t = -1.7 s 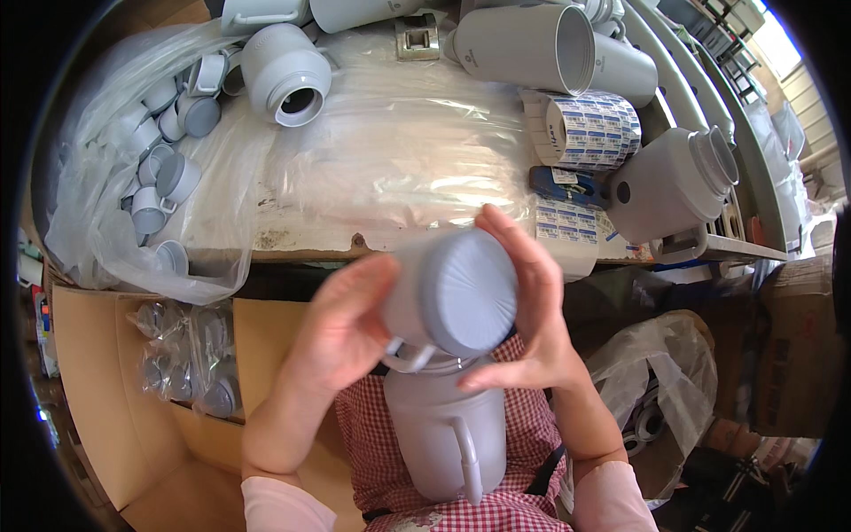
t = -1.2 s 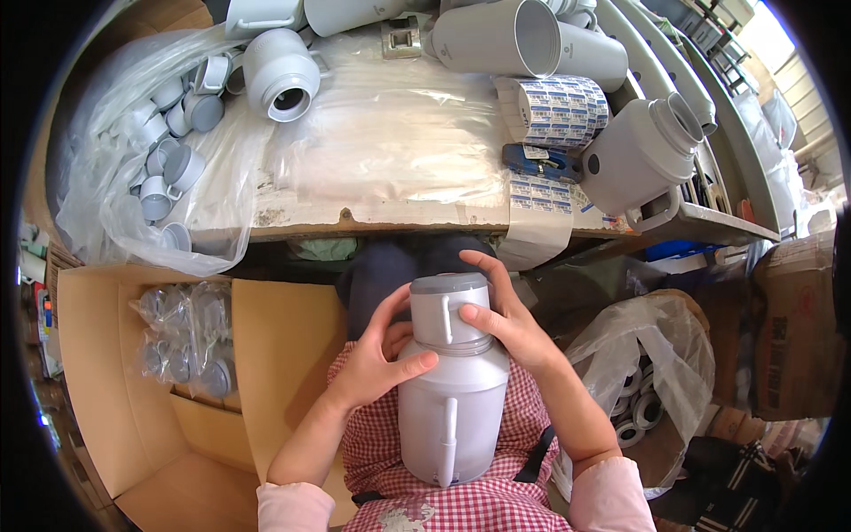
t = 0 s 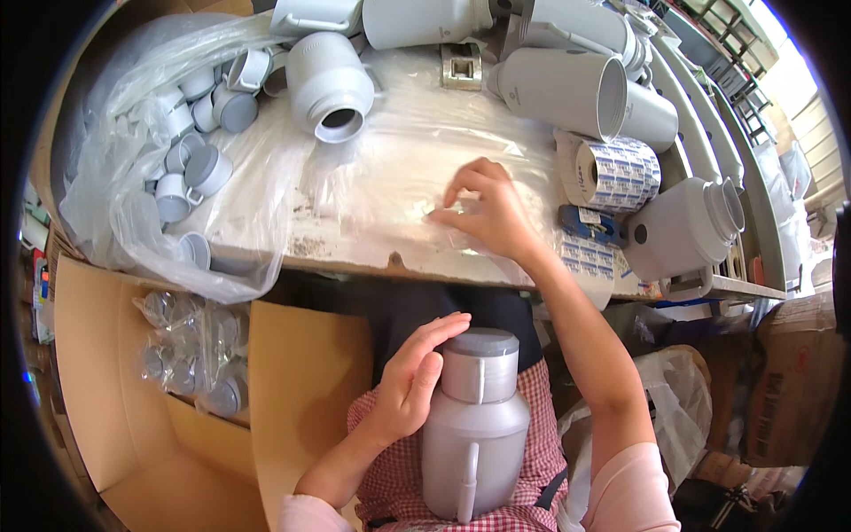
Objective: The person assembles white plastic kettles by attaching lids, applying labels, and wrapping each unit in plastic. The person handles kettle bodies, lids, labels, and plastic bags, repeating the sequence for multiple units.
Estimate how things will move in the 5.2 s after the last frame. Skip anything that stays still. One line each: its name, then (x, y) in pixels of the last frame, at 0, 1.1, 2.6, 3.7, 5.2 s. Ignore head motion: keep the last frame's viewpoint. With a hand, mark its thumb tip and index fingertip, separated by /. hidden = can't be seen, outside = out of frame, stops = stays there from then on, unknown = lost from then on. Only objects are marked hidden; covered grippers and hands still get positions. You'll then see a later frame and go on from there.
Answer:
white kettle body with handle: (473, 452) (472, 447) (251, 462) hidden hidden
white cup lid with grey top: (479, 364) (244, 466) stops
clear plastic bag: (425, 193) (456, 228) (248, 458) hidden hidden
white kettle body with handle: (681, 229) (681, 229) (681, 229) (464, 469) (450, 415)
left hand: (432, 354)/(454, 327) (349, 247)/(348, 293) (236, 418)/(236, 425) (489, 444)/(483, 398) (422, 358)/(415, 384)
right hand: (443, 219)/(456, 206) (532, 209)/(528, 252) (566, 386)/(560, 382) (525, 479)/(538, 461) (604, 265)/(603, 259)

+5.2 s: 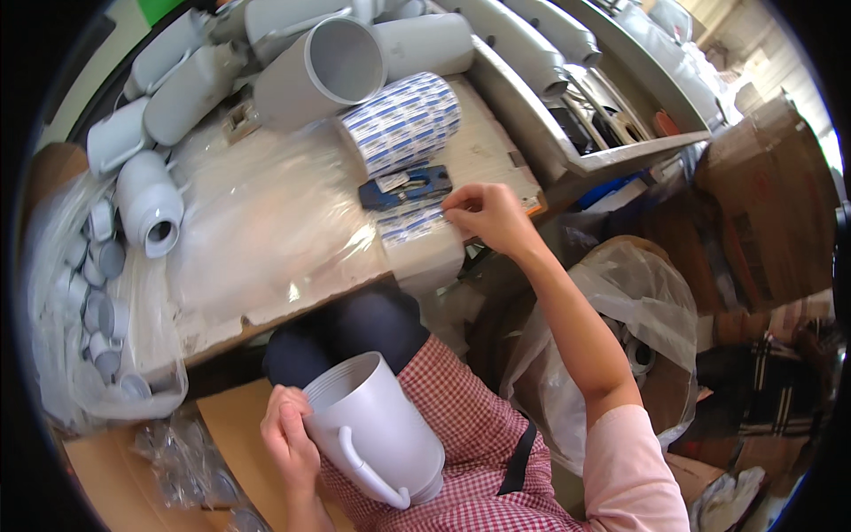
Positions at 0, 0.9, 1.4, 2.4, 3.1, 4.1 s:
white kettle body with handle: (375, 428) (405, 432) (403, 434) (429, 466) (433, 476) (368, 439)
small barcode label: (440, 210) (366, 420) (363, 415) hidden (471, 461) (421, 370)
round white kettle base cap: hidden hidden hidden (596, 394) (484, 378) (461, 423)
left hand: (289, 399)/(306, 420) (359, 434)/(340, 427) (357, 425)/(336, 428) (319, 408)/(333, 396) (336, 456)/(310, 458) (246, 434)/(272, 410)
right hand: (450, 214)/(449, 208) (372, 413)/(374, 405) (376, 407)/(382, 380) (577, 393)/(577, 389) (515, 356)/(502, 330) (470, 480)/(458, 360)

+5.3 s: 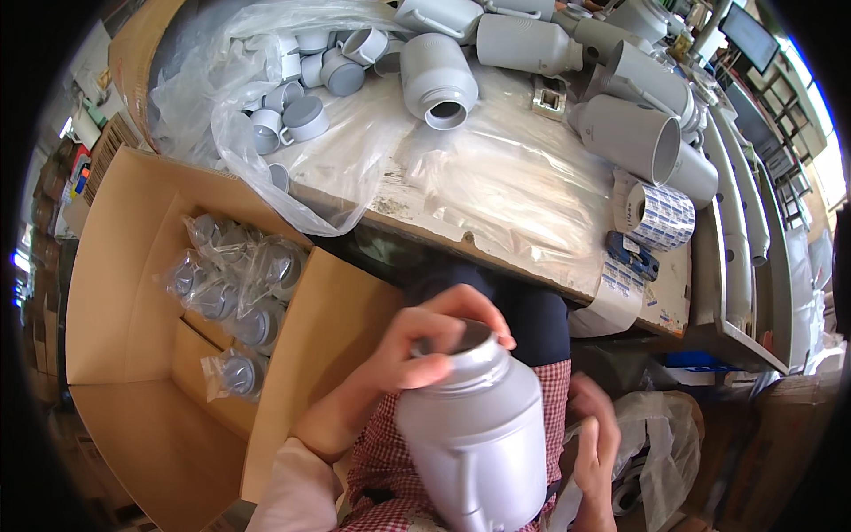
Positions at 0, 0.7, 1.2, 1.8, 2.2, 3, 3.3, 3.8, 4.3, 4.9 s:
white kettle body with handle: (472, 432) (486, 385) (505, 425) (509, 431) (501, 437) (480, 438) (485, 438) (482, 445) (477, 443) (490, 427)
white cup lid with grey top: (304, 118) (304, 124) (531, 335) (525, 345) (518, 355) (512, 348) (508, 349) (504, 367) (502, 359) (494, 343)
left hand: (458, 376)/(443, 367) (323, 114)/(295, 100) (545, 311)/(535, 293) (503, 325)/(524, 300) (515, 346)/(513, 315) (491, 481)/(491, 485) (501, 411)/(514, 387) (509, 344)/(519, 338) (498, 340)/(516, 326) (505, 330)/(514, 327)
right hand: (591, 416)/(572, 383) (507, 398)/(482, 381) (547, 331)/(549, 289) (552, 336)/(538, 317) (526, 356)/(533, 326) (527, 348)/(543, 314) (539, 334)/(531, 318) (526, 362)/(527, 335) (532, 344)/(527, 328) (524, 354)/(526, 334)

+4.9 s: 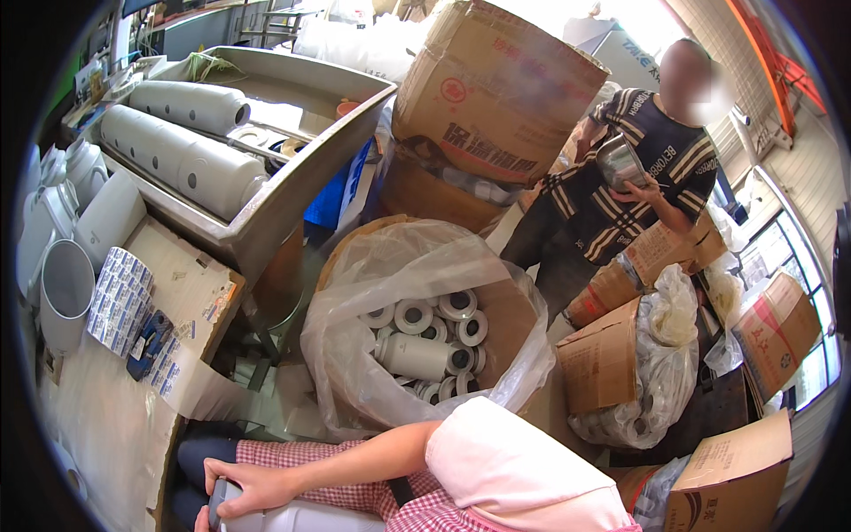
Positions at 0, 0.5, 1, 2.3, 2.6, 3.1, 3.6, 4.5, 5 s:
white kettle body with handle: (312, 521) (308, 523) (330, 526) (340, 528) (340, 528) (331, 486) hidden outside outside
white cup lid with grey top: (233, 508) (225, 513) (253, 492) (257, 502) (257, 502) (237, 458) hidden hidden hidden
clear plastic bag: hidden hidden (114, 458) (142, 461) (252, 515) (279, 472) hidden outside outside
white kettle body with handle: (219, 177) (219, 177) (219, 177) (219, 177) (219, 177) hidden hidden hidden (247, 133)
left hand: outside/(207, 511) outside/(198, 516) (214, 528)/(205, 513) (157, 530)/outside outside outside unknown
right hand: (227, 511)/(216, 491) (211, 515)/(207, 497) (129, 452)/(127, 446) (133, 430)/(166, 440) (298, 515)/(294, 501) (420, 463)/(416, 464) (284, 410)/(292, 412) (266, 174)/(268, 149) (294, 113)/(296, 88)

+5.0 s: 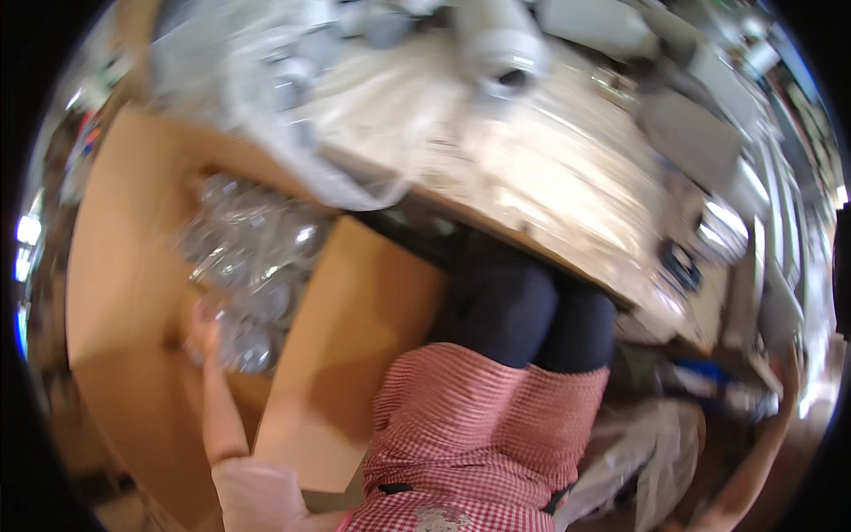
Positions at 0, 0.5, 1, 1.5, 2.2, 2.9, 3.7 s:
white kettle body with handle: (237, 343) (230, 330) (228, 324) (217, 339) stops
clear plastic bag: (233, 340) (225, 326) (223, 320) (210, 340) stops
white kettle body with handle: (781, 313) (803, 331) (792, 363) (571, 328) (579, 414) (604, 397) (588, 435)
small barcode label: hidden hidden hidden hidden hidden (661, 297) (572, 395)
left hand: (211, 307)/(199, 300) (198, 313)/(187, 306) (202, 284)/(189, 283) (185, 293)/(199, 276) (535, 315)/(497, 357) (533, 330)/(509, 358) (551, 397)/(540, 385)
right hand: (784, 338)/(797, 330) (789, 378)/(813, 366) (777, 415)/(801, 409) (616, 392)/(591, 375) (663, 346)/(671, 344) (661, 307)/(671, 303) (588, 396)/(590, 392)

